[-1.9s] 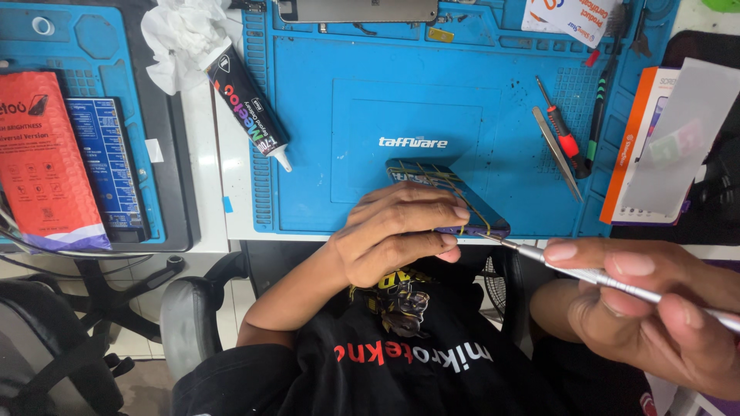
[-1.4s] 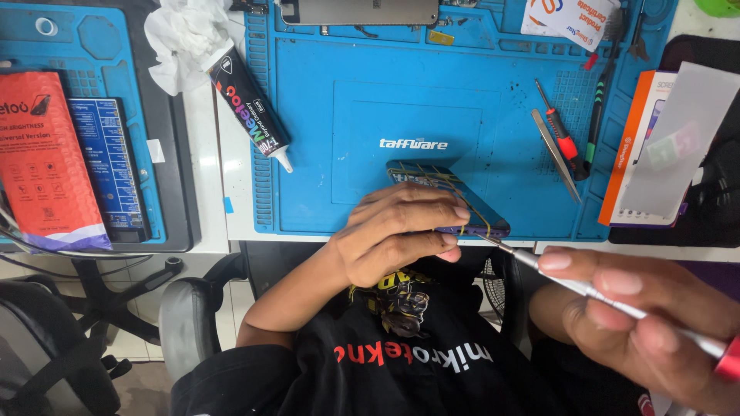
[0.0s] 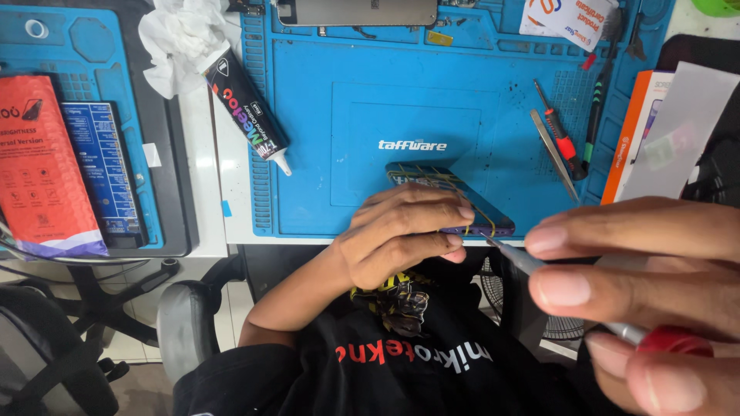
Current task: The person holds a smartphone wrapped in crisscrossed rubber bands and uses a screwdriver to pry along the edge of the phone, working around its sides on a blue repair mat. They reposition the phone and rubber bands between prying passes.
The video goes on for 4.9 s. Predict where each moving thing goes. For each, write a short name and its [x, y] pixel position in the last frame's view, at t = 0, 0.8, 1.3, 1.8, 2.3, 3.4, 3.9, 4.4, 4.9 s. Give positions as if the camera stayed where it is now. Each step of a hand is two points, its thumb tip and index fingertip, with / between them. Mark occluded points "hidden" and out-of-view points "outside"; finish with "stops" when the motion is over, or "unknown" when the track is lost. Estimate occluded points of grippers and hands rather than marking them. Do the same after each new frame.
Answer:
silver screwdriver with red cap: [561, 287] [564, 276] [566, 284] [566, 287] [558, 297] [555, 282] [565, 275] [596, 282] [592, 309]
left hand: [467, 258]/[454, 238] [465, 259]/[456, 237] [473, 252]/[453, 233] [475, 247]/[454, 231] [474, 244]/[454, 227] [473, 250]/[453, 230] [472, 257]/[449, 232] [475, 263]/[451, 227] [479, 264]/[459, 227]
right hand: [620, 353]/[564, 303] [647, 332]/[571, 275] [647, 331]/[580, 264] [613, 364]/[613, 265] [591, 350]/[600, 271] [580, 364]/[594, 306] [601, 328]/[576, 295] [698, 334]/[675, 309] [610, 352]/[606, 310]

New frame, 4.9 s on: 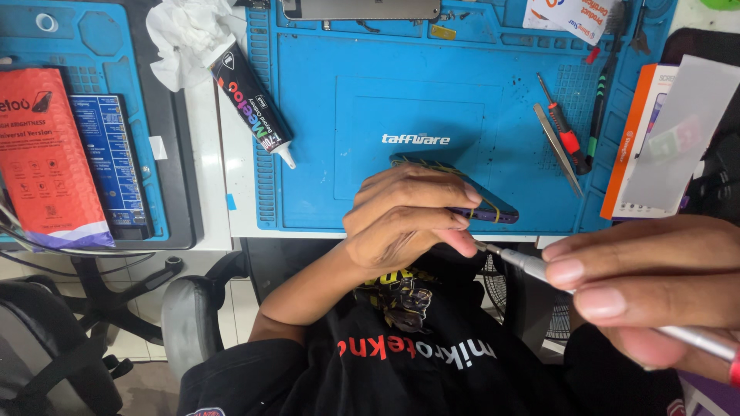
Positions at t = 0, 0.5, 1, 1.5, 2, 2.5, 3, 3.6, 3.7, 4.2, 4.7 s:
silver screwdriver with red cap: [595, 295] [594, 284] [593, 282] [581, 284] [587, 277] [584, 268] [533, 284] [544, 247] [538, 257] [544, 241] [547, 228]
left hand: [482, 253]/[462, 215] [485, 238]/[467, 210] [484, 242]/[466, 210] [485, 238]/[467, 210] [489, 238]/[472, 201] [491, 240]/[473, 204] [487, 236]/[473, 201] [487, 239]/[441, 182] [486, 231]/[433, 177] [481, 221]/[420, 167] [481, 221]/[423, 169]
right hand: [614, 336]/[609, 295] [610, 319]/[602, 282] [578, 302]/[590, 274] [609, 328]/[568, 282] [619, 322]/[595, 276] [592, 298]/[595, 258] [597, 340]/[568, 298] [591, 297]/[565, 229] [581, 315]/[559, 259] [607, 356]/[640, 306] [567, 288]/[616, 274]

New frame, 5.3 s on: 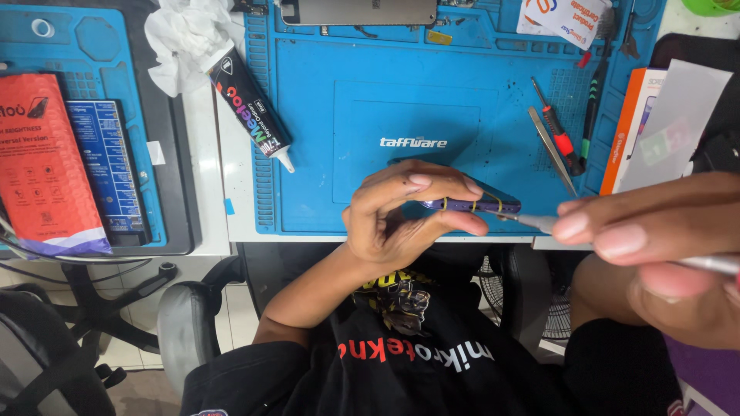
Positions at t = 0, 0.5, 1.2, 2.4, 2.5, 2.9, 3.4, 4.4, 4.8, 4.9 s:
purple smartphone wrapped in rubber bands: [460, 194] [461, 195] [461, 201] [409, 223] [412, 222] [420, 267] [454, 274] [460, 255] [456, 260] [454, 262]
silver screwdriver with red cap: [619, 243] [607, 237] [568, 250] [458, 73] stops
left hand: [479, 228]/[424, 177] [481, 230]/[427, 176] [479, 235]/[432, 185] [399, 275]/[406, 276] [416, 314]/[400, 287] [349, 237]/[468, 223] [412, 197]/[502, 253] [434, 193]/[500, 249] [434, 198]/[498, 249] [425, 184]/[503, 250]
right hand: [658, 279]/[622, 243] [640, 250]/[620, 226] [604, 288]/[575, 253] [435, 243]/[456, 184] [438, 257]/[465, 189] [436, 323]/[491, 272] [524, 308]/[522, 190] [535, 279]/[452, 189] [534, 277]/[465, 195] [537, 275]/[465, 203]

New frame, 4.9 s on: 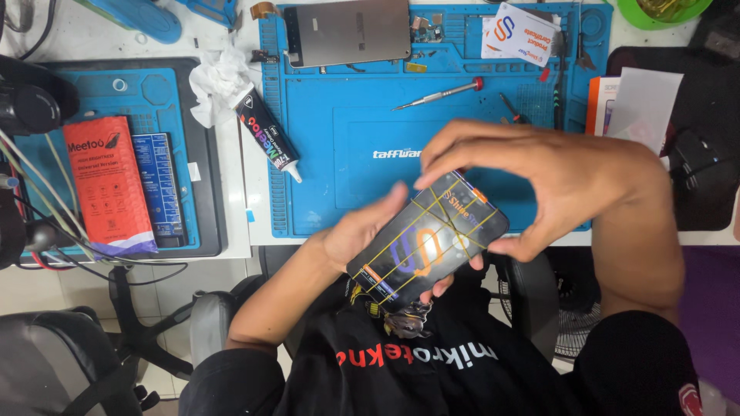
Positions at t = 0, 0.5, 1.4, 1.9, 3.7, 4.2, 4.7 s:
purple smartphone wrapped in rubber bands: [428, 242] [426, 250] [431, 242] [430, 247] [443, 167] [452, 178] [445, 165]
left hand: [402, 180]/[472, 232] [406, 200]/[451, 264] [408, 193]/[466, 234] [406, 202]/[463, 241] [407, 142]/[473, 135] [419, 153]/[485, 147] [415, 139]/[477, 135]
right hand: [501, 249]/[425, 186] [488, 269]/[416, 191] [506, 247]/[437, 176] [504, 240]/[435, 171] [694, 68]/[685, 71] unknown

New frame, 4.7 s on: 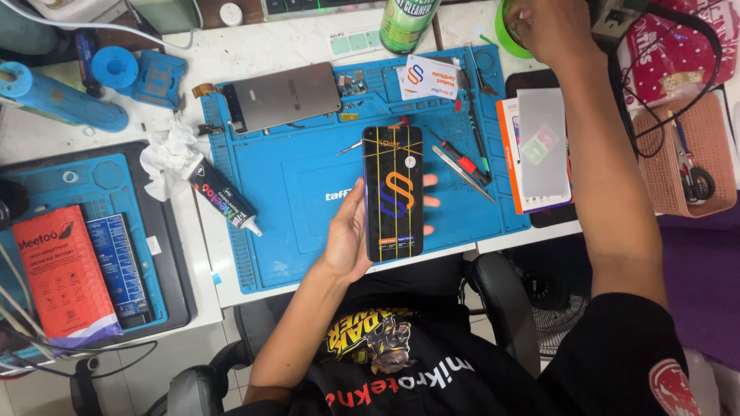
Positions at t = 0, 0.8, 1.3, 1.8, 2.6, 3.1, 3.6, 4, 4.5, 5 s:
purple smartphone wrapped in rubber bands: [393, 193] [387, 186] [382, 183] [374, 199] [384, 232] [376, 221] [365, 244] [325, 186] [331, 189] [359, 231]
yellow rubber band: hidden hidden hidden hidden hidden [399, 171] [387, 169] [377, 168] [403, 175] [398, 188]
left hand: [361, 175]/[415, 162] [356, 170]/[407, 155] [343, 169]/[405, 156] [334, 179]/[402, 175] [367, 190]/[408, 221] [359, 198]/[400, 223] [364, 218]/[387, 204] [267, 190]/[344, 161] [283, 197]/[353, 178] [328, 227]/[359, 186]

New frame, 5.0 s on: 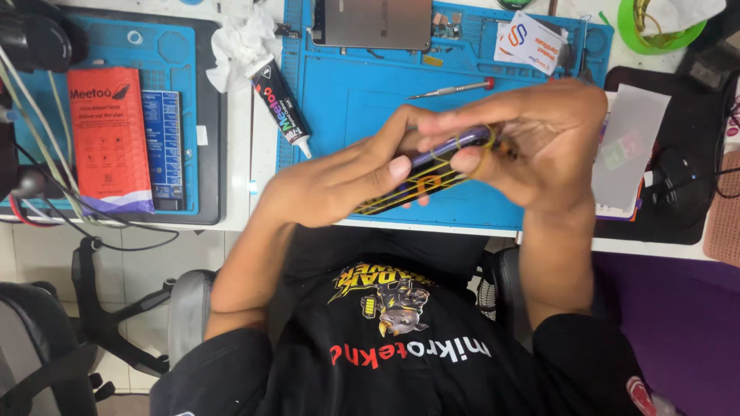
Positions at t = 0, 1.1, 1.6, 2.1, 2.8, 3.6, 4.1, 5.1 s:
purple smartphone wrapped in rubber bands: [428, 173] [396, 133] [389, 150] [404, 138] [434, 126] [416, 142] [425, 186] [426, 178]
yellow rubber band: [488, 139] [413, 130] [407, 145] hidden hidden hidden hidden hidden
yellow rubber band: hidden hidden hidden hidden [645, 28] [483, 176] [487, 189] hidden
left hand: [403, 157]/[436, 129] [406, 74]/[419, 139] [395, 100]/[414, 139] [384, 105]/[424, 148] [395, 101]/[469, 115] [362, 121]/[432, 114] [369, 76]/[453, 111] [456, 186]/[450, 181]
right hand: [458, 153]/[461, 105] [434, 181]/[424, 75] [435, 189]/[424, 99] [608, 54]/[631, 37] [648, 47]/[647, 39] [457, 190]/[485, 130] [476, 200]/[494, 120] [443, 190]/[387, 72]

